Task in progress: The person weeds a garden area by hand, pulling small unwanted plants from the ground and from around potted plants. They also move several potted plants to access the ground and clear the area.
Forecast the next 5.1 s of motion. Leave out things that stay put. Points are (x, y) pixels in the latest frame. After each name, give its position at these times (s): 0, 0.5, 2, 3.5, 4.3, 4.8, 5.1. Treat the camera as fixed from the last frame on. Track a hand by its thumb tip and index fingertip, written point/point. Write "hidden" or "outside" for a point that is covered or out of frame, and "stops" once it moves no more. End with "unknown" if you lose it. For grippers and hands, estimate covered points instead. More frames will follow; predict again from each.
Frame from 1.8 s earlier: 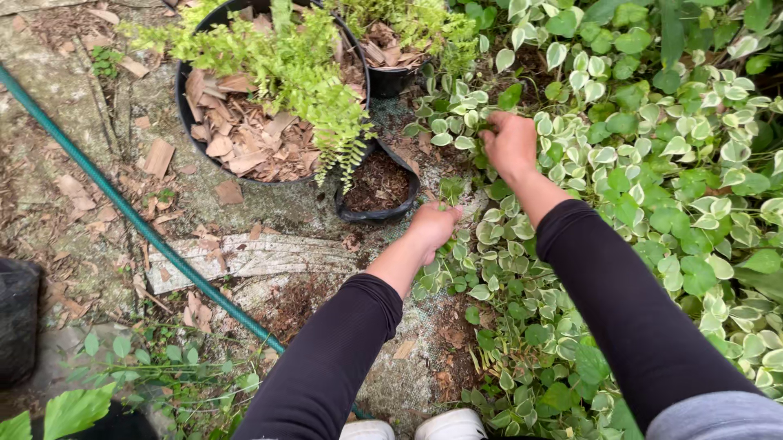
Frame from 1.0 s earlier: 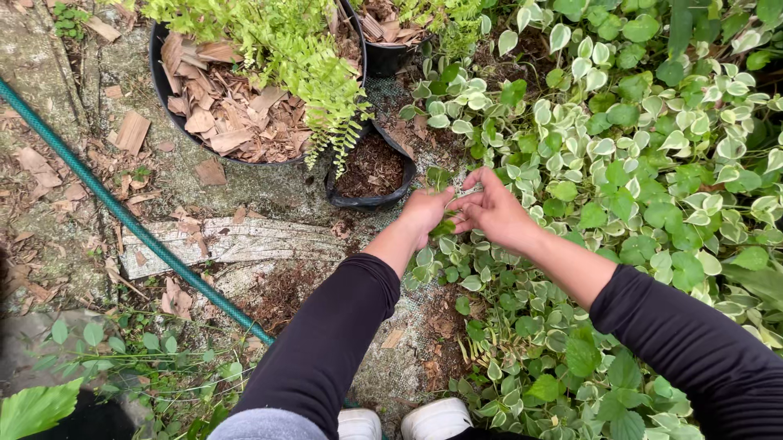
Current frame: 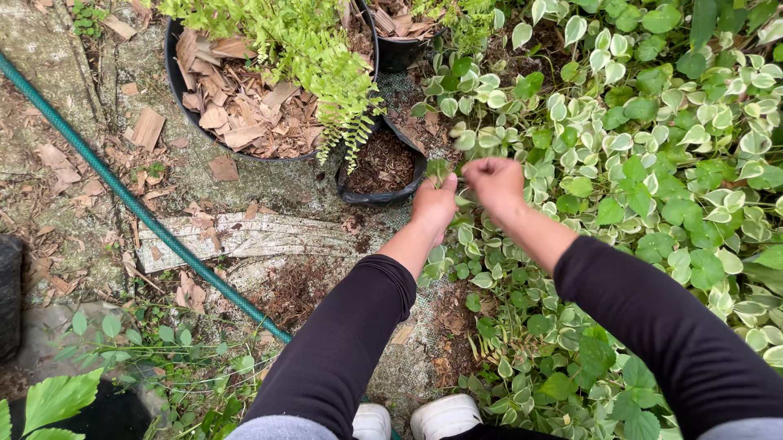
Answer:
bunch of broad-leaved green weeds: (438, 175) (408, 243) (368, 263) hidden hidden hidden hidden
left hand: (456, 173)/(447, 178) (416, 248)/(414, 244) (401, 237)/(404, 242) (411, 360)/(411, 342) (475, 333)/(471, 300) (462, 313)/(459, 314) (447, 315)/(441, 314)
right hand: (465, 166)/(463, 167) (471, 234)/(456, 227) (448, 298)/(396, 288) (539, 310)/(537, 310) (553, 323)/(533, 317) (513, 313)/(508, 309) (515, 305)/(504, 291)

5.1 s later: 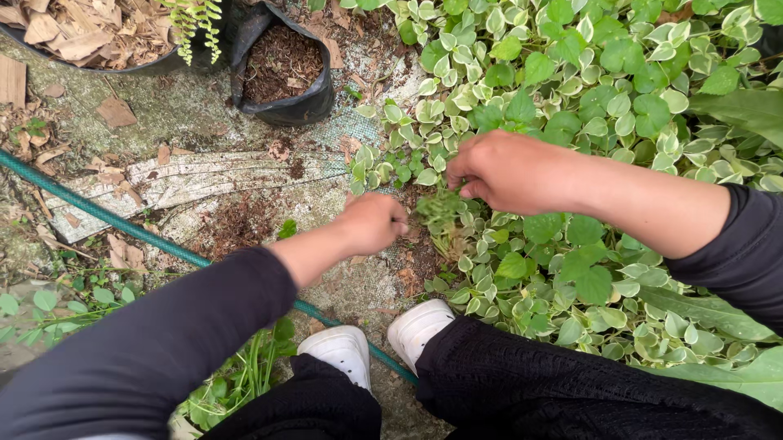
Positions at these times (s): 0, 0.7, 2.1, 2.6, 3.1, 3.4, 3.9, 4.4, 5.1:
wispy thin-stemmed weed clump: (443, 211) (379, 140) (314, 237) (326, 168) (202, 287) stops
left hand: (407, 229)/(403, 230) (372, 73)/(374, 100) (320, 164)/(331, 163) (297, 142)/(300, 150) (177, 252)/(165, 234) (217, 254)/(205, 238) (235, 239)/(234, 205) (247, 225)/(248, 190) (412, 98)/(400, 72)
right hand: (463, 198)/(451, 186) (376, 95)/(365, 80) (328, 209)/(304, 205) (341, 115)/(341, 108) outside outside (576, 59)/(579, 31) (633, 19)/(627, 2) outside

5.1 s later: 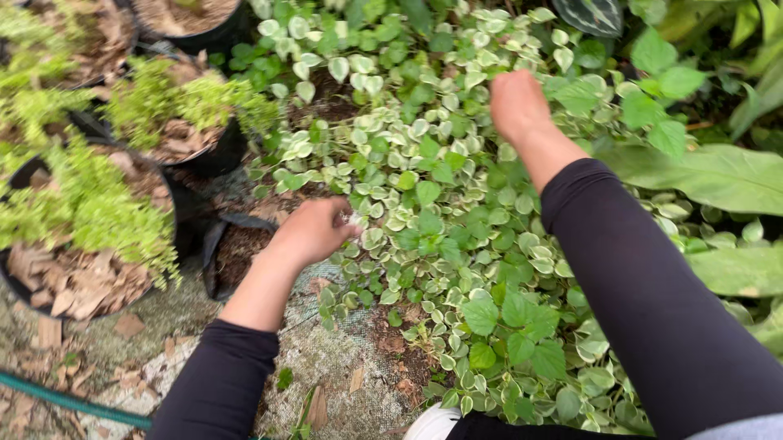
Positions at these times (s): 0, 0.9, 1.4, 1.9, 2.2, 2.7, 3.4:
small round-leaved green sprig: (346, 220) (297, 244) hidden hidden hidden hidden hidden
small yellow-green leaf sprig: hidden hidden hidden (416, 99) (424, 77) stops
left hand: (360, 229)/(347, 210) (303, 265)/(295, 265) (259, 400)/(232, 402) (353, 93)/(361, 67) (363, 77)/(362, 41) (352, 70)/(353, 73) (313, 51)/(316, 48)
right hand: (506, 92)/(500, 93) (347, 153)/(345, 143) (406, 83)/(398, 79) (426, 101)/(410, 91) (433, 99)/(419, 89) (427, 99)/(421, 91) (433, 69)/(428, 72)

